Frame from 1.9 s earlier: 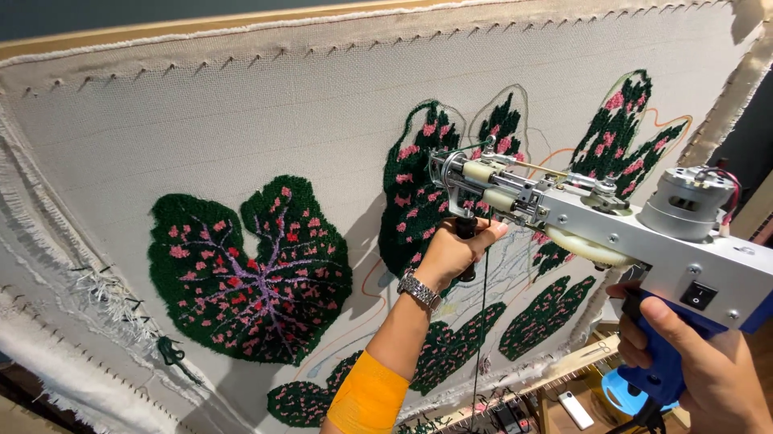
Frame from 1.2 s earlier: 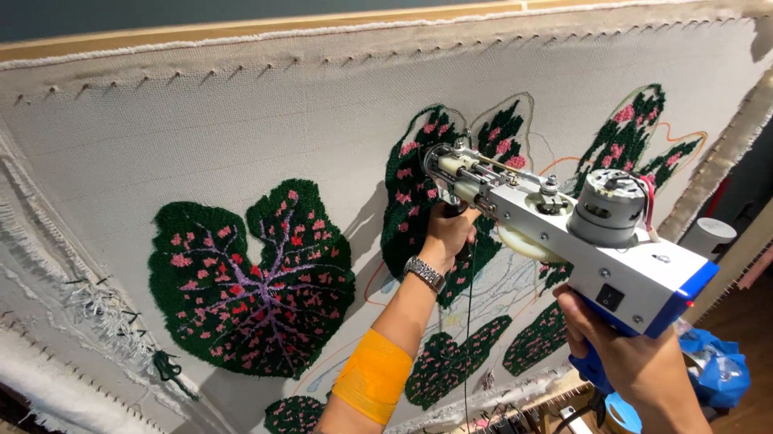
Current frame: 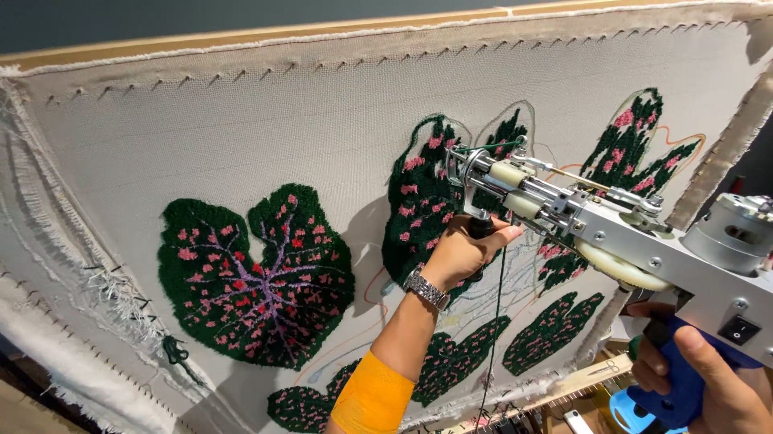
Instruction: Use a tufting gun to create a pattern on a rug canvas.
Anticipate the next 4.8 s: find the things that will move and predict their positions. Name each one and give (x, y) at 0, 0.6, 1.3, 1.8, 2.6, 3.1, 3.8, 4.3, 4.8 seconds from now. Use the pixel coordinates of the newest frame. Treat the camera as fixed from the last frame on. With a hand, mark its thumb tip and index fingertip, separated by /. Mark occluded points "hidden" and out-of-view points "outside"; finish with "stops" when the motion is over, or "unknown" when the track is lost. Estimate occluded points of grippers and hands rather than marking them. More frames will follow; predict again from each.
silver and blue tufting gun: (646, 259) (663, 264) (639, 270) (623, 261) (561, 251) (561, 244) (619, 267) (648, 286) (624, 283)
left hand: (514, 231)/(515, 237) (440, 173)/(429, 156) (432, 188)/(431, 193) (503, 253)/(494, 234) (466, 230)/(459, 242) (470, 208)/(465, 208) (497, 230)/(497, 229) (517, 237)/(522, 241) (504, 248)/(511, 254)
right hand: (680, 331)/(637, 320) (697, 336)/(652, 324) (667, 343)/(636, 327) (645, 328)/(618, 319) (541, 303)/(539, 301) (541, 294)/(545, 292) (627, 333)/(601, 322) (660, 365)/(635, 335) (638, 353)/(621, 334)

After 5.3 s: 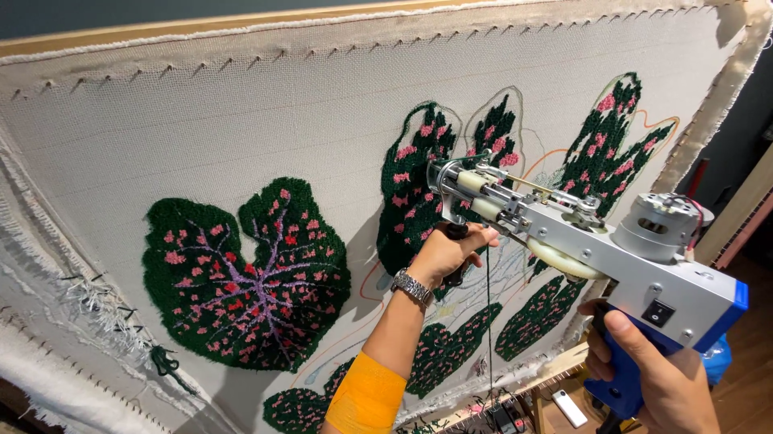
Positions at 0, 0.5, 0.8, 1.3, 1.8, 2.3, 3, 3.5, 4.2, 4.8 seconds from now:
silver and blue tufting gun: (598, 257) (555, 235) (552, 233) (567, 229) (629, 259) (524, 253) (393, 326) (408, 344) (448, 342) (544, 311)
left hand: (493, 232)/(494, 239) (464, 208)/(466, 211) (461, 204)/(462, 201) (462, 197)/(463, 194) (502, 216)/(507, 216) (410, 272)/(411, 275) (317, 360)/(314, 360) (328, 362)/(320, 359) (358, 360)/(356, 360) (439, 340)/(435, 337)
right hand: (611, 315)/(589, 309) (547, 290)/(546, 281) (541, 278)/(542, 274) (560, 277)/(564, 260) (647, 330)/(605, 318) (672, 289)/(565, 264) (431, 172)/(434, 164) (424, 174)/(431, 167) (489, 214)/(491, 176) (657, 294)/(591, 294)

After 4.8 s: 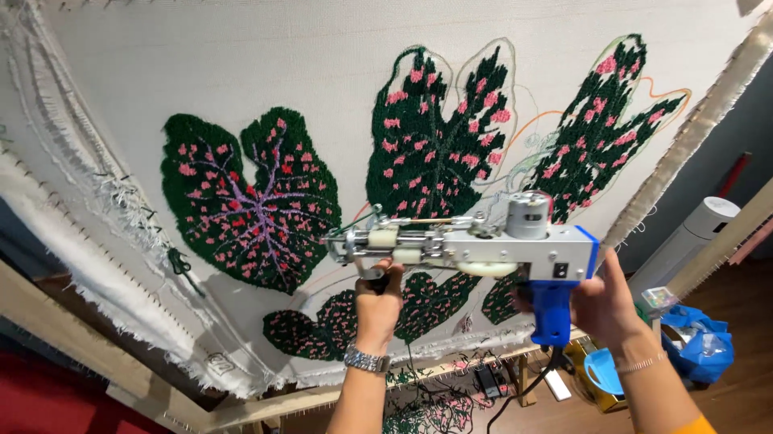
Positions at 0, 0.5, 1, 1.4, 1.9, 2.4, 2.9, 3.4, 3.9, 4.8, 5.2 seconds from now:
silver and blue tufting gun: (495, 253) (539, 256) (561, 241) (575, 202) (573, 194) (540, 195) (532, 181) (506, 183) (519, 179) (589, 189) (607, 189)
left hand: (398, 267)/(396, 265) (438, 254)/(440, 262) (449, 223)/(449, 229) (468, 175)/(475, 186) (465, 165)/(474, 177) (451, 157)/(456, 160) (449, 160)/(446, 161) (440, 148)/(437, 157) (443, 143)/(444, 140) (481, 161)/(482, 161) (489, 154)/(496, 152)
right hand: (597, 245)/(546, 246) (583, 294)/(551, 294) (589, 289)/(567, 285) (582, 249)/(572, 253) (571, 233)/(567, 236) (513, 224)/(516, 225) (500, 215)/(492, 216) (474, 218)/(478, 231) (487, 212)/(491, 222) (585, 244)/(563, 241) (606, 249)/(578, 243)

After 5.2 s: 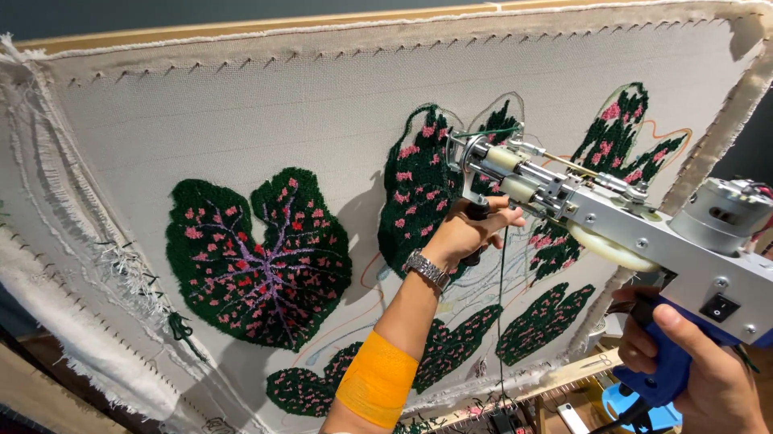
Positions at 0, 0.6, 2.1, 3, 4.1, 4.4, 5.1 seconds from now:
silver and blue tufting gun: (646, 245) (614, 239) (558, 233) (566, 230) (660, 245) (638, 249) (647, 267)
left hand: (516, 212)/(520, 208) (502, 227)/(503, 234) (473, 197)/(469, 210) (470, 194)/(470, 197) (523, 217)/(522, 217) (515, 232)/(514, 242) (437, 157)/(434, 151)
right hand: (658, 309)/(620, 299) (629, 296)/(597, 295) (538, 281)/(543, 293) (549, 273)/(547, 272) (675, 310)/(627, 299) (651, 310)/(616, 306) (664, 327)/(624, 314)

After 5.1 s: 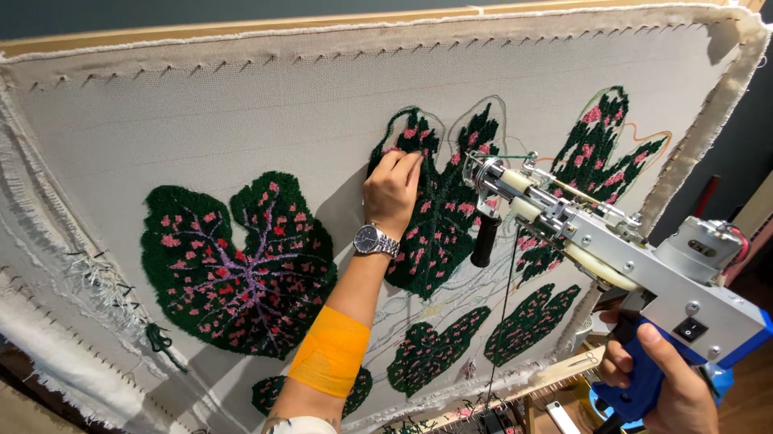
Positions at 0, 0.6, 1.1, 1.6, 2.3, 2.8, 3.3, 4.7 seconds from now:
silver and blue tufting gun: (628, 268) (611, 271) (602, 266) (589, 249) (576, 237) (544, 245) (538, 234) (598, 250)
left hand: (419, 160)/(416, 154) (415, 174)/(407, 164) (415, 178)/(406, 179) (483, 232)/(480, 226) (477, 226)/(476, 230) (453, 216)/(446, 216) (452, 203)/(448, 204) (486, 218)/(492, 222)
right hand: (645, 327)/(607, 314) (626, 329)/(597, 314) (621, 324)/(583, 317) (608, 306)/(574, 306) (585, 287)/(560, 290) (530, 291)/(516, 287) (520, 279)/(508, 292) (613, 319)/(598, 294)

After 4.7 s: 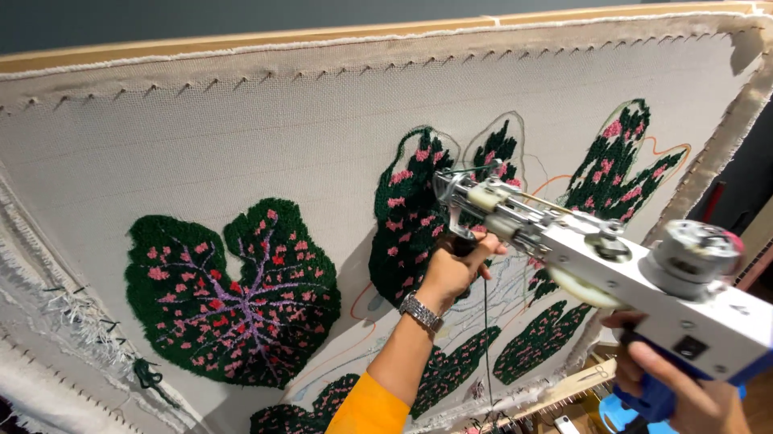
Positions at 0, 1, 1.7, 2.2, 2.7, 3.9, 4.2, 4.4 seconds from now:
silver and blue tufting gun: (616, 277) (665, 301) (612, 278) (600, 268) (589, 261) (545, 245) (571, 255) (599, 268)
left hand: (494, 240)/(500, 243) (444, 193)/(452, 198) (476, 258)/(480, 259) (467, 265)/(466, 268) (468, 255)/(466, 252) (442, 208)/(432, 197) (451, 228)/(457, 214) (474, 240)/(483, 244)
right hand: (633, 353)/(615, 323) (690, 375)/(663, 335) (642, 346)/(601, 331) (631, 334)/(586, 326) (606, 327)/(578, 320) (534, 306)/(533, 286) (577, 323)/(558, 312) (614, 338)/(586, 323)

